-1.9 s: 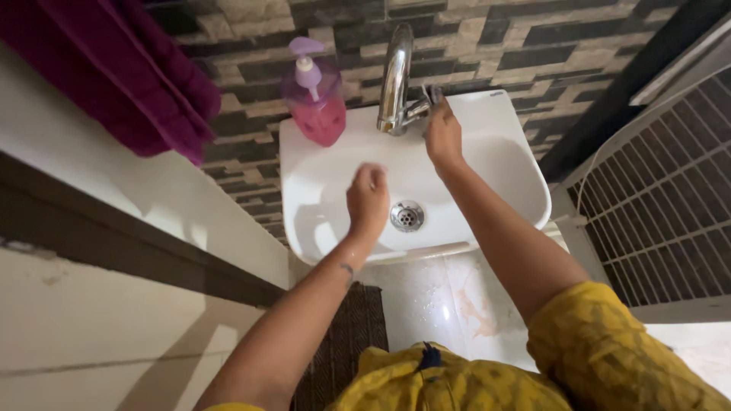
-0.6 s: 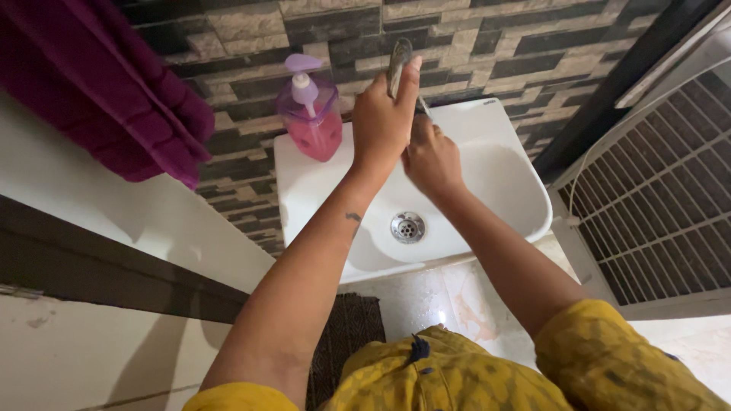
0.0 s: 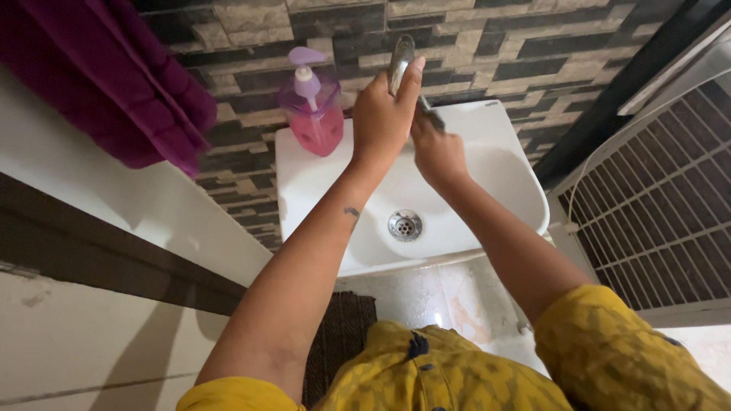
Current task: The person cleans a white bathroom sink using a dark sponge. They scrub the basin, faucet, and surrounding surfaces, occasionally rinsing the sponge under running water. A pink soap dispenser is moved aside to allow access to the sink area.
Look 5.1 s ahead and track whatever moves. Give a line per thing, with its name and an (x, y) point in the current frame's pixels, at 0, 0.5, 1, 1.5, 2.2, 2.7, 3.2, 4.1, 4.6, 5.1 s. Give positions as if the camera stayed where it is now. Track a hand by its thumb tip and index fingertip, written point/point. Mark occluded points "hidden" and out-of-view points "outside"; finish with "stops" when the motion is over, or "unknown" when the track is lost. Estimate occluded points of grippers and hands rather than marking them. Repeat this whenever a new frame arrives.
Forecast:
dark sponge: (434, 120) (446, 126) (404, 163) (411, 152) (421, 133) (412, 107) (418, 103) (403, 33) (400, 106) (397, 25)
left hand: (421, 65)/(412, 89) (420, 68)/(410, 94) (420, 71)/(409, 96) (423, 80)/(408, 102) (363, 141)/(370, 163) (370, 113)/(387, 129) (388, 125)/(378, 108) (392, 58)/(394, 45) (385, 116)/(384, 116) (385, 56)/(387, 38)
right hand: (424, 138)/(414, 121) (448, 126)/(452, 127) (405, 146)/(402, 147) (397, 163)/(390, 151) (430, 142)/(426, 141) (399, 111)/(405, 97) (409, 104)/(410, 90) (421, 55)/(416, 41) (405, 112)/(403, 107) (416, 52)/(410, 27)

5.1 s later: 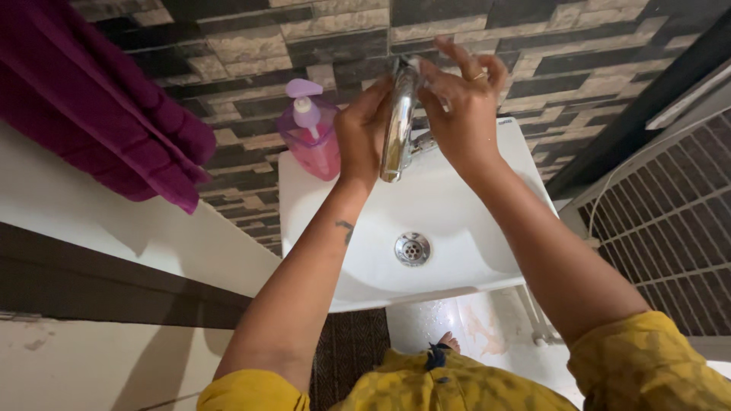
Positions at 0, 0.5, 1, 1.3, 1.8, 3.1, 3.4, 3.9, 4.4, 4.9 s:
dark sponge: (405, 66) (408, 143) (402, 78) (405, 91) (405, 88) (413, 151) (414, 181) (479, 166) (424, 82) (410, 104)
left hand: (392, 97)/(395, 79) (397, 158)/(397, 144) (394, 101)/(388, 76) (368, 126)/(384, 101) (375, 135)/(391, 111) (393, 144)/(396, 139) (393, 181)/(395, 168) (464, 242)/(479, 221) (417, 99)/(396, 46) (398, 111)/(393, 94)
right hand: (425, 93)/(419, 69) (414, 146)/(412, 131) (417, 97)/(414, 75) (410, 116)/(403, 109) (418, 110)/(409, 112) (416, 143)/(419, 142) (423, 178)/(417, 167) (489, 171)/(486, 148) (420, 84)/(416, 73) (431, 120)/(409, 104)

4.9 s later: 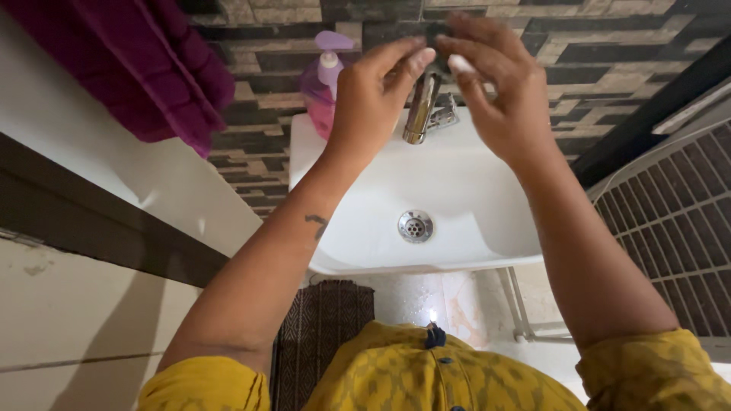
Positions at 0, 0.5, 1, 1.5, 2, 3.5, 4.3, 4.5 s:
dark sponge: (443, 51) (421, 96) (433, 44) (424, 91) (430, 59) (446, 37) (439, 53) (433, 103)
left hand: (429, 57)/(424, 40) (410, 121)/(410, 102) (435, 58)/(426, 43) (405, 125)/(406, 103) (417, 84)/(413, 66) (436, 21)/(432, 42) (416, 68)/(421, 49) (404, 108)/(412, 96)
right hand: (462, 71)/(443, 49) (442, 129)/(426, 112) (458, 71)/(442, 42) (446, 130)/(427, 110) (448, 99)/(429, 69) (451, 66)/(449, 25) (448, 71)/(452, 42) (438, 111)/(438, 90)

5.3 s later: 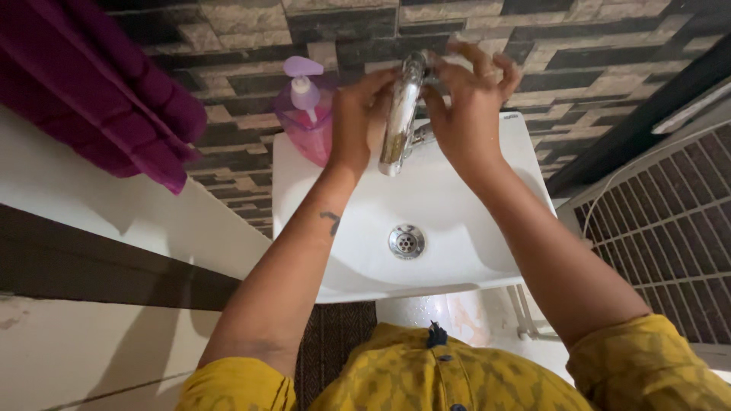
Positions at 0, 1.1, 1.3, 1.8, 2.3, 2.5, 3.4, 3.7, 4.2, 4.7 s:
dark sponge: (420, 69) (415, 76) (417, 120) (415, 61) (403, 78) (395, 101) (391, 157) (393, 158) (385, 179) (489, 236)
left hand: (392, 89)/(398, 74) (390, 98)/(393, 82) (390, 127)/(395, 113) (391, 87)/(395, 69) (375, 107)/(381, 88) (365, 133)/(371, 123) (376, 175)/(391, 153) (355, 158)/(369, 139) (375, 174)/(367, 149) (315, 243)/(313, 234)
right hand: (427, 91)/(427, 58) (422, 97)/(422, 72) (419, 131)/(417, 112) (430, 91)/(429, 66) (426, 97)/(409, 91) (410, 128)/(396, 125) (393, 197)/(406, 164) (415, 136)/(392, 127) (408, 164)/(396, 168) (495, 235)/(491, 228)

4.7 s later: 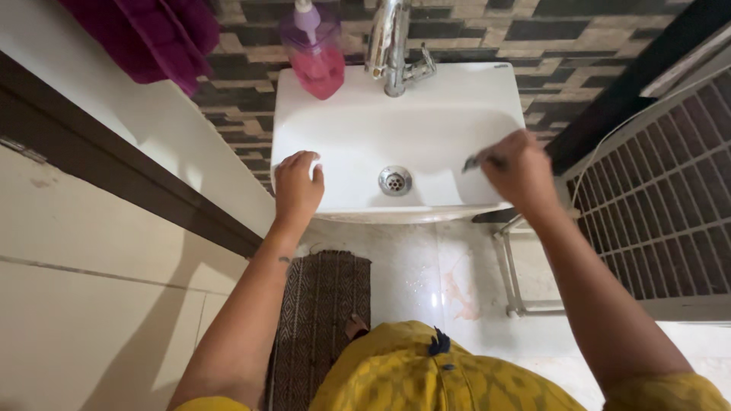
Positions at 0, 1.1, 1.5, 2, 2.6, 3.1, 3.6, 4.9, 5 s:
dark sponge: (482, 161) (493, 204) (441, 212) (452, 213) (355, 208) (409, 208) (398, 209) (312, 204) (304, 201)
left hand: (318, 167)/(317, 158) (295, 163)/(290, 139) (424, 223)/(426, 204) (439, 215)/(446, 208) (349, 207)/(356, 205) (409, 209)/(419, 208) (388, 214)/(397, 201) (308, 210)/(312, 197) (298, 205)/(302, 192)
right hand: (487, 160)/(484, 154) (505, 207)/(494, 201) (437, 211)/(436, 185) (490, 190)/(479, 192) (492, 184)/(488, 191) stops

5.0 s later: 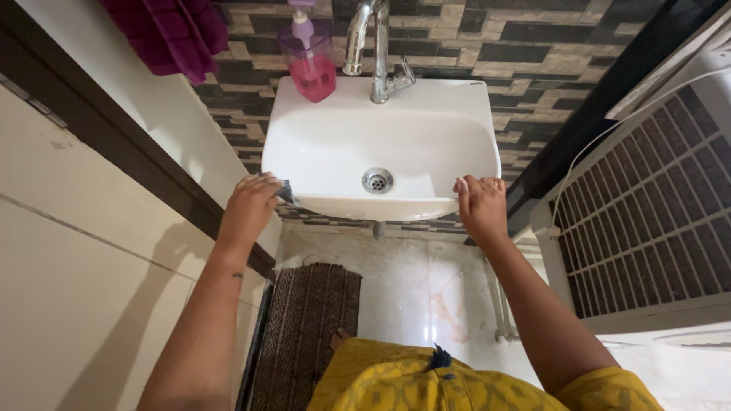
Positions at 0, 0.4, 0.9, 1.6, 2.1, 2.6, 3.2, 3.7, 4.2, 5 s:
dark sponge: (284, 192) (359, 200) (430, 203) (279, 208) (324, 213) (352, 221) (314, 219) (354, 220) (397, 204) (353, 207)
left hand: (279, 195)/(284, 184) (356, 204)/(358, 196) (423, 208)/(417, 205) (285, 213)/(269, 196) (325, 211)/(327, 209) (351, 216)/(355, 210) (306, 208)/(314, 207) (351, 213)/(354, 209) (400, 204)/(405, 204) (348, 203)/(354, 201)

